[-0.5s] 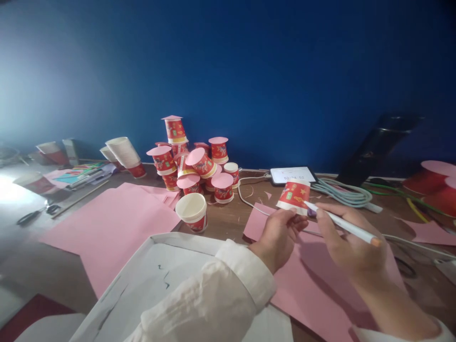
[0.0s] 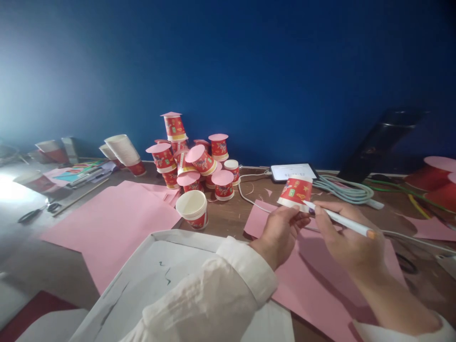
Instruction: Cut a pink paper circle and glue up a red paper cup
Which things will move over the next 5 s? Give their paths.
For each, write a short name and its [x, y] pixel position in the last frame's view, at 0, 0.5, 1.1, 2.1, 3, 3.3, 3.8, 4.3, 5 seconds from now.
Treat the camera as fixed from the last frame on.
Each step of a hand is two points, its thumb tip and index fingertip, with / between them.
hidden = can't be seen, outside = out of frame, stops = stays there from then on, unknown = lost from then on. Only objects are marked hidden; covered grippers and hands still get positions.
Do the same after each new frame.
red paper cup: [296, 193] [297, 192] [296, 191] [314, 199] [306, 195] [302, 194] stops
white marker with orange end: [338, 219] [340, 219] [336, 220] hidden [362, 213] [352, 216] [342, 217] [340, 215] [338, 216]
left hand: [301, 205]/[301, 205] [302, 204]/[302, 206] [300, 203]/[299, 206] [318, 211]/[317, 217] [305, 207]/[304, 208] [307, 206]/[303, 209] [313, 208]/[308, 214] stops

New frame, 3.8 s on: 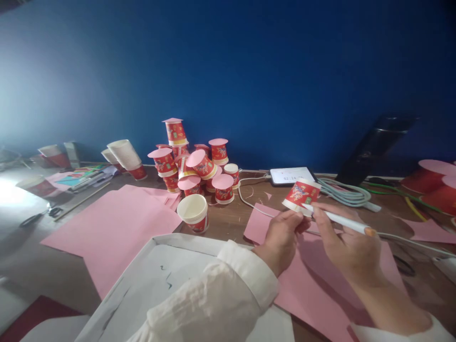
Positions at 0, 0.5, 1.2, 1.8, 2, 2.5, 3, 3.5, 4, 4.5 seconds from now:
left hand: [311, 212]/[307, 217] [312, 212]/[308, 218] [310, 212]/[310, 218] [311, 213]/[307, 223] [309, 213]/[309, 220] [311, 213]/[309, 221] [314, 214]/[312, 222] [314, 214]/[309, 224] [316, 218]/[311, 226] [318, 217]/[312, 224]
right hand: [318, 211]/[312, 205] [316, 211]/[311, 205] [314, 211]/[308, 209] [318, 210]/[314, 205] [315, 211]/[310, 211] [321, 209]/[318, 205] [320, 209]/[315, 208] [316, 210]/[310, 214] [318, 210]/[313, 215] [321, 208]/[316, 212]

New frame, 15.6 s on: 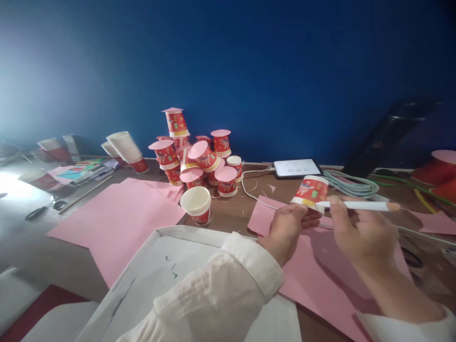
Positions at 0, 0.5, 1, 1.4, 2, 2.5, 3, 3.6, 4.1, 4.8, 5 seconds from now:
white marker with orange end: [357, 205] [356, 206] [367, 205] [360, 205] [358, 203] [368, 206] [365, 206] [360, 204] [374, 206] [365, 205] [363, 204]
right hand: [334, 200]/[331, 204] [332, 200]/[329, 203] [341, 199]/[336, 195] [336, 200]/[330, 198] [335, 200]/[331, 203] [343, 199]/[337, 198] [340, 199]/[335, 197] [336, 198]/[332, 200] [345, 199]/[339, 197] [339, 200]/[335, 198] [337, 200]/[333, 200]

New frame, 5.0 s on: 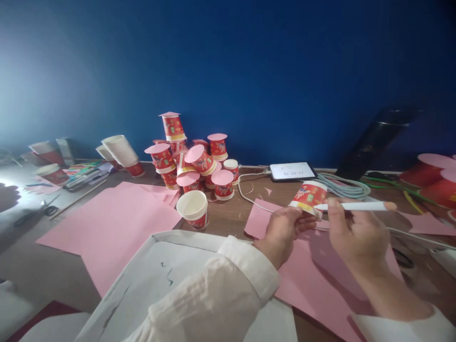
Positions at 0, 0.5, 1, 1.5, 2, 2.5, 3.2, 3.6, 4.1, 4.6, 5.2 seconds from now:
white marker with orange end: [355, 206] [354, 206] [360, 208] [357, 207] [352, 205] [356, 206] [357, 205] [357, 204] [355, 204] [392, 237] [425, 256]
right hand: [330, 202]/[327, 202] [330, 202]/[327, 205] [334, 203]/[329, 202] [332, 203]/[327, 201] [330, 203]/[328, 207] [331, 203]/[326, 204] [332, 203]/[327, 204] [333, 203]/[328, 205] [332, 202]/[327, 203] [354, 232]/[342, 233] [382, 247]/[362, 242]

